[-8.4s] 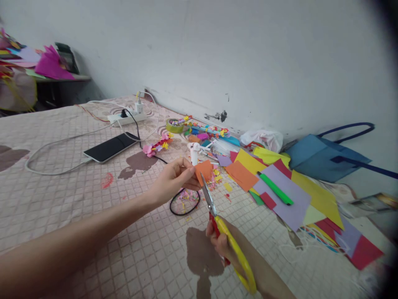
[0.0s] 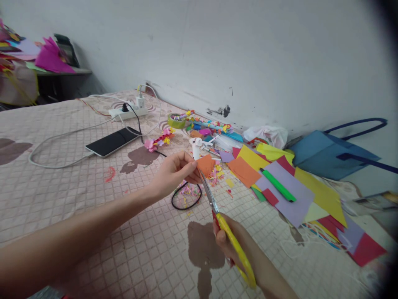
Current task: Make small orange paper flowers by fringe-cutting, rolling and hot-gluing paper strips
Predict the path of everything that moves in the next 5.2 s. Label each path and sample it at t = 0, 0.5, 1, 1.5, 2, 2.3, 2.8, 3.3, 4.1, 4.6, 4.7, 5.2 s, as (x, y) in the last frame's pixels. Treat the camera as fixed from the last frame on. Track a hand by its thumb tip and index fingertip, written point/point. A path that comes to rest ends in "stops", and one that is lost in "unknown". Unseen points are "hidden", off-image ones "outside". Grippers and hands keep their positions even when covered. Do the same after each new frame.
scissors with yellow and red handles: (220, 219) (220, 220) (220, 220) (219, 220) (220, 220) (220, 220) (220, 220) (220, 220) (219, 221) (219, 220) (219, 220) (225, 227)

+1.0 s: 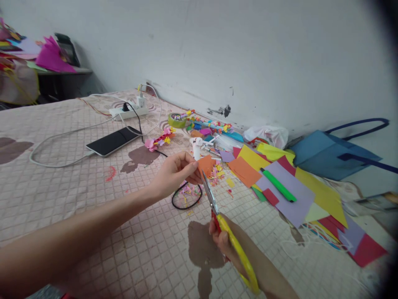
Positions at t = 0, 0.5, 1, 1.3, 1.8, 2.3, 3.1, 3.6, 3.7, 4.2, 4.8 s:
scissors with yellow and red handles: (220, 220) (220, 220) (220, 220) (220, 220) (220, 220) (220, 220) (220, 220) (219, 220) (219, 220) (226, 227) (242, 201)
small fringed orange paper: (206, 165) (207, 165) (207, 166) (207, 166) (206, 165) (206, 165) (206, 165) (206, 165) (206, 165) (204, 163) (213, 179)
left hand: (202, 164)/(195, 167) (201, 163)/(194, 167) (201, 164)/(195, 168) (201, 164)/(195, 167) (201, 164)/(195, 167) (201, 164)/(195, 166) (202, 164)/(195, 167) (201, 164)/(195, 167) (201, 164)/(195, 167) (198, 160)/(192, 164) (206, 174)/(199, 178)

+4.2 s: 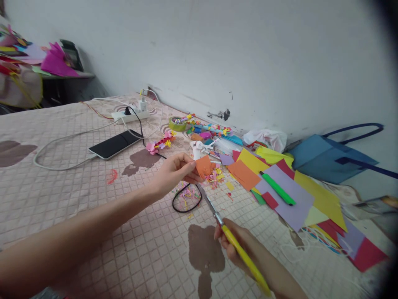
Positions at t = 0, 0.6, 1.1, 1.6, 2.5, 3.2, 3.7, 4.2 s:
scissors with yellow and red handles: (226, 230) (242, 205) (248, 206) (230, 213) (235, 208) (230, 219) (228, 222) (230, 224)
small fringed orange paper: (205, 167) (214, 182) (217, 207) (215, 223) (211, 214) (204, 179) (199, 171) (199, 165)
left hand: (199, 164)/(193, 167) (207, 178)/(199, 181) (214, 199)/(205, 202) (217, 211)/(210, 213) (217, 215)/(208, 216) (208, 180)/(206, 181) (205, 171)/(204, 171) (201, 166)/(203, 164)
right hand: (217, 237)/(219, 242) (244, 213)/(246, 201) (244, 211)/(247, 202) (214, 223)/(223, 214) (218, 215)/(224, 212) (226, 227)/(218, 223) (221, 230)/(224, 237) (223, 234)/(222, 235)

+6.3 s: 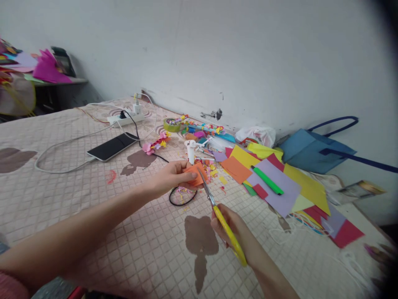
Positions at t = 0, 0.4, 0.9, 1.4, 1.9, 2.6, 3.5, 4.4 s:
scissors with yellow and red handles: (216, 211) (216, 211) (216, 211) (215, 211) (225, 195) (241, 197) stops
small fringed orange paper: (195, 175) (195, 176) (195, 181) (195, 181) (191, 176) (185, 166) (185, 166) (195, 198)
left hand: (200, 176)/(194, 178) (200, 178)/(194, 179) (202, 182)/(199, 182) (202, 181)/(200, 182) (197, 175)/(195, 177) (189, 166)/(191, 168) (189, 165)/(189, 166) (206, 198)/(198, 200)
right hand: (205, 220)/(214, 224) (205, 220)/(213, 223) (205, 218)/(213, 224) (205, 217)/(213, 223) (219, 199)/(222, 204) (199, 198)/(201, 198) (190, 192)/(194, 197) (204, 195)/(203, 193)

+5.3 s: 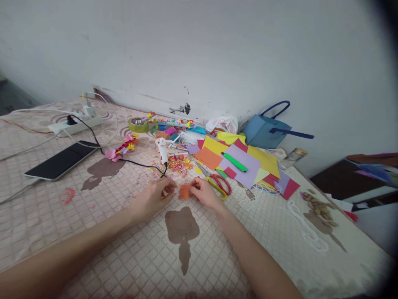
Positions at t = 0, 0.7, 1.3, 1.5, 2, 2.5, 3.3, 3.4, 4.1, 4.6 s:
small fringed orange paper: (184, 192) (181, 195) (175, 192) (177, 191) (178, 190) (177, 191) (177, 200) (176, 200) (177, 202) (177, 203)
left hand: (174, 194)/(176, 191) (178, 194)/(181, 195) (176, 184)/(173, 187) (175, 183)/(173, 187) (175, 183)/(174, 188) (180, 193)/(179, 197) (181, 195)/(178, 198) (181, 195)/(178, 198) (182, 197)/(179, 202) (181, 197)/(179, 202)
right hand: (188, 189)/(190, 189) (182, 185)/(185, 193) (181, 190)/(183, 192) (182, 189)/(184, 192) (188, 182)/(185, 186) (181, 191)/(180, 191) (180, 196)/(183, 196) (181, 197)/(183, 196) (180, 201)/(183, 200) (181, 201)/(184, 201)

